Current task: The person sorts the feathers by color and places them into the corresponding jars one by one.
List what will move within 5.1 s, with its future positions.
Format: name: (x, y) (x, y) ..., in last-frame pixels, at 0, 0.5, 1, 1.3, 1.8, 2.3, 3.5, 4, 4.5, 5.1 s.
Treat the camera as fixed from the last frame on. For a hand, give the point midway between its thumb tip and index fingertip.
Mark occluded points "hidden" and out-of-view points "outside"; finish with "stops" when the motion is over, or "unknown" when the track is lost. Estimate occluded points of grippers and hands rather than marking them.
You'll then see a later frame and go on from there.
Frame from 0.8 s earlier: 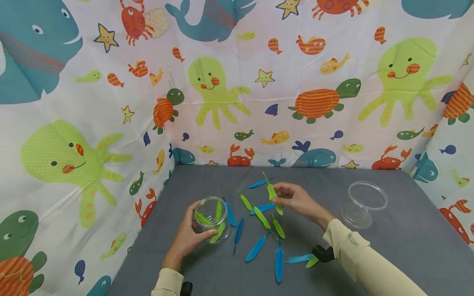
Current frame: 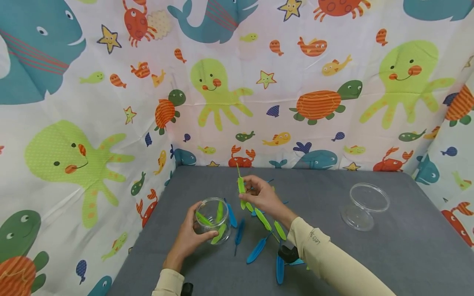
green feather: (241, 187) (225, 191) (216, 193) (214, 196) (214, 223) stops
right hand: (240, 189) (225, 194) (216, 197) (215, 199) (219, 198) (233, 195) (262, 204) (275, 214) (276, 220) (279, 224)

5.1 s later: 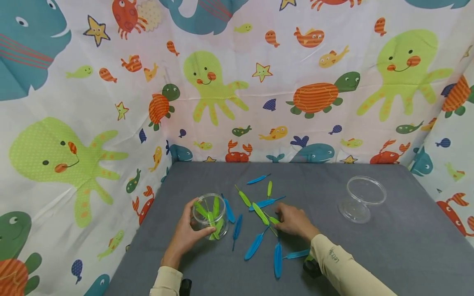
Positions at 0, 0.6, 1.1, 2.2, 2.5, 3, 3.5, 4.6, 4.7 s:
green feather: (276, 221) (270, 211) (256, 200) (224, 192) (220, 191) (216, 192) (212, 193) (214, 217) (214, 217)
right hand: (276, 219) (271, 211) (256, 201) (225, 193) (220, 192) (216, 191) (214, 193) (223, 195) (227, 195)

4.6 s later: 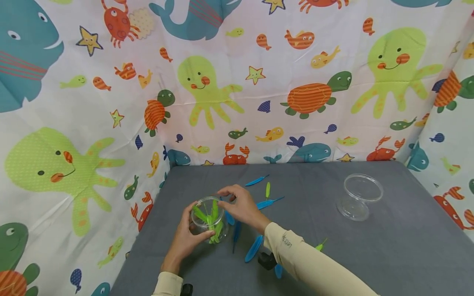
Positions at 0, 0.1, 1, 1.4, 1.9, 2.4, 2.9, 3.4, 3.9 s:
green feather: (259, 215) (259, 215) (259, 215) (259, 215) (259, 215) (261, 215) (270, 219) (269, 218) (270, 203)
right hand: (221, 198) (224, 198) (248, 193) (256, 194) (258, 208) (264, 213) (273, 218) (276, 217) (275, 206)

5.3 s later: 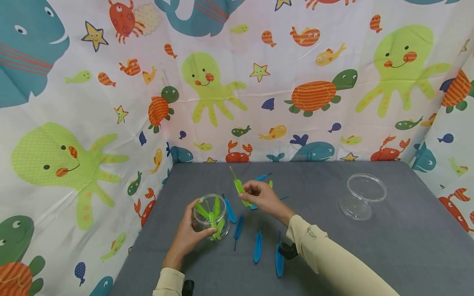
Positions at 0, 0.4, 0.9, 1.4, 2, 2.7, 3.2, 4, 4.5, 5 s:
green feather: (240, 188) (227, 189) (218, 190) (216, 196) (215, 221) hidden hidden hidden hidden hidden
right hand: (242, 194) (230, 195) (220, 197) (217, 200) (223, 196) (242, 196) (255, 200) (289, 208) (302, 221) (319, 236)

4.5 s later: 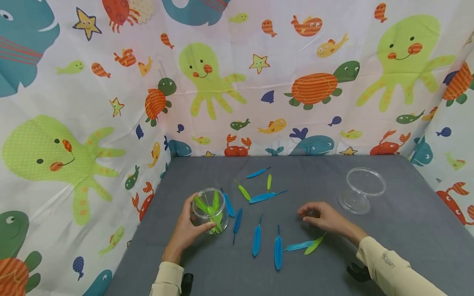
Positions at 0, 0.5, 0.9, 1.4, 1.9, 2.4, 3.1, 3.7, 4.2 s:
green feather: (314, 245) (314, 245) (312, 246) (319, 246) (319, 244) (318, 237) (305, 220) (281, 201) (259, 185)
right hand: (301, 216) (318, 230) (323, 238) (317, 232) (317, 241) (315, 236) (304, 218) (281, 207) (259, 191)

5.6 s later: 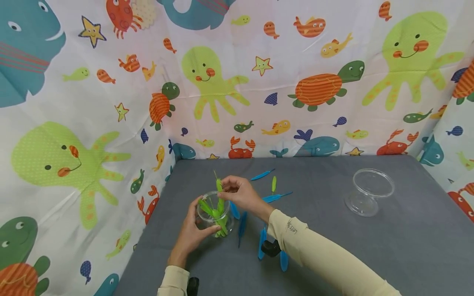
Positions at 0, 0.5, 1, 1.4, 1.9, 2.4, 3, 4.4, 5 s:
green feather: (219, 187) (217, 191) (218, 215) (218, 215) hidden hidden hidden hidden hidden
small green feather: (274, 184) (274, 184) (274, 184) (274, 184) (274, 184) (274, 184) (274, 184) (274, 179) (260, 174)
right hand: (221, 191) (218, 194) (222, 190) (239, 182) (259, 174) (271, 179) (276, 183) (276, 182) (263, 180)

